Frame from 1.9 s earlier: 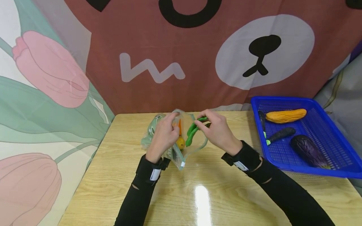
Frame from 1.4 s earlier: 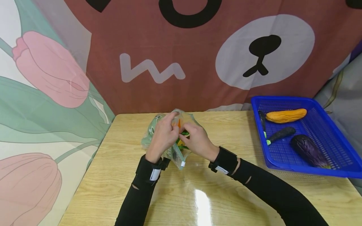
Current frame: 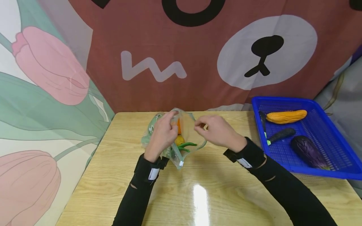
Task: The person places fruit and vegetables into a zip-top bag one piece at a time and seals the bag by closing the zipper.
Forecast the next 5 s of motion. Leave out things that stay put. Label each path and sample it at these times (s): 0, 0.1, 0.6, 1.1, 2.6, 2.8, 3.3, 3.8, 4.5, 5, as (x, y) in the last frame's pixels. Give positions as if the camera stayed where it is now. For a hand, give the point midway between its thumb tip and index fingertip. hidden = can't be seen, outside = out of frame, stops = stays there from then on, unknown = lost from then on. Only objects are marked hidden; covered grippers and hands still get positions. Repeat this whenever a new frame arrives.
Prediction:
dark eggplant with green stem: (282, 135) (282, 135) (282, 135) (282, 135) (281, 145) (282, 143) (277, 137) (280, 126) (248, 114) (210, 122)
right hand: (196, 128) (210, 117) (253, 107) (268, 118) (279, 147) (276, 148) (273, 138) (280, 119) (250, 108) (216, 120)

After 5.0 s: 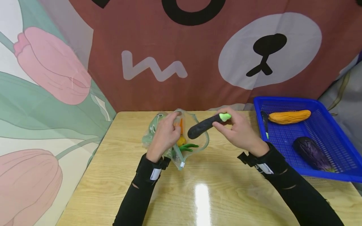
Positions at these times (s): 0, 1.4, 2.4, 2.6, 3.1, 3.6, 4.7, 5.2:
dark eggplant with green stem: (208, 124) (182, 138) hidden hidden hidden hidden hidden hidden
right hand: (216, 121) (179, 136) (178, 140) (183, 138) (238, 110) (267, 120) (268, 126) (269, 126)

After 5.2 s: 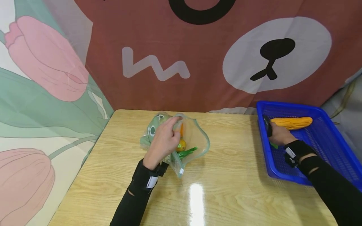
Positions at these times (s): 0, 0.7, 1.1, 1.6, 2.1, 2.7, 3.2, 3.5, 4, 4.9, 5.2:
dark eggplant with green stem: (269, 130) (279, 124) (262, 127) (230, 142) (205, 146) (186, 152) (183, 146) hidden hidden hidden hidden
right hand: (270, 132) (281, 124) (265, 128) (237, 147) (214, 151) (196, 148) (183, 143) (179, 143) (176, 139) (222, 124) (243, 116)

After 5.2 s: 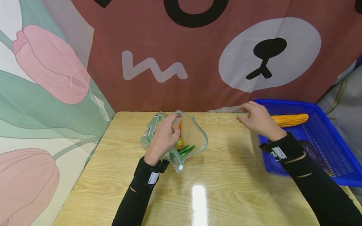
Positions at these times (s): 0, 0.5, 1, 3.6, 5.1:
ridged yellow-orange squash: (288, 120) (288, 120) (287, 119) (287, 117) (207, 140)
right hand: (239, 114) (268, 112) (274, 114) (289, 115) (209, 144)

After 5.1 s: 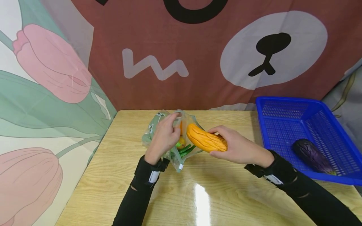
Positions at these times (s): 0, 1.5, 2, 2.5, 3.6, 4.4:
ridged yellow-orange squash: (207, 139) (171, 130) (168, 127) stops
right hand: (210, 143) (179, 133) (176, 132) (175, 129) (214, 124) (283, 132)

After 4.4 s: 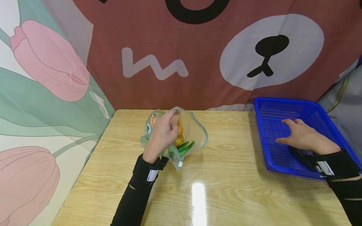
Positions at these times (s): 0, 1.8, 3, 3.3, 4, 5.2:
oblong purple cabbage: (307, 158) (296, 148) (238, 139) (221, 138) (191, 140) hidden
right hand: (281, 132) (293, 145) (234, 137) (218, 138) (187, 142) (179, 131)

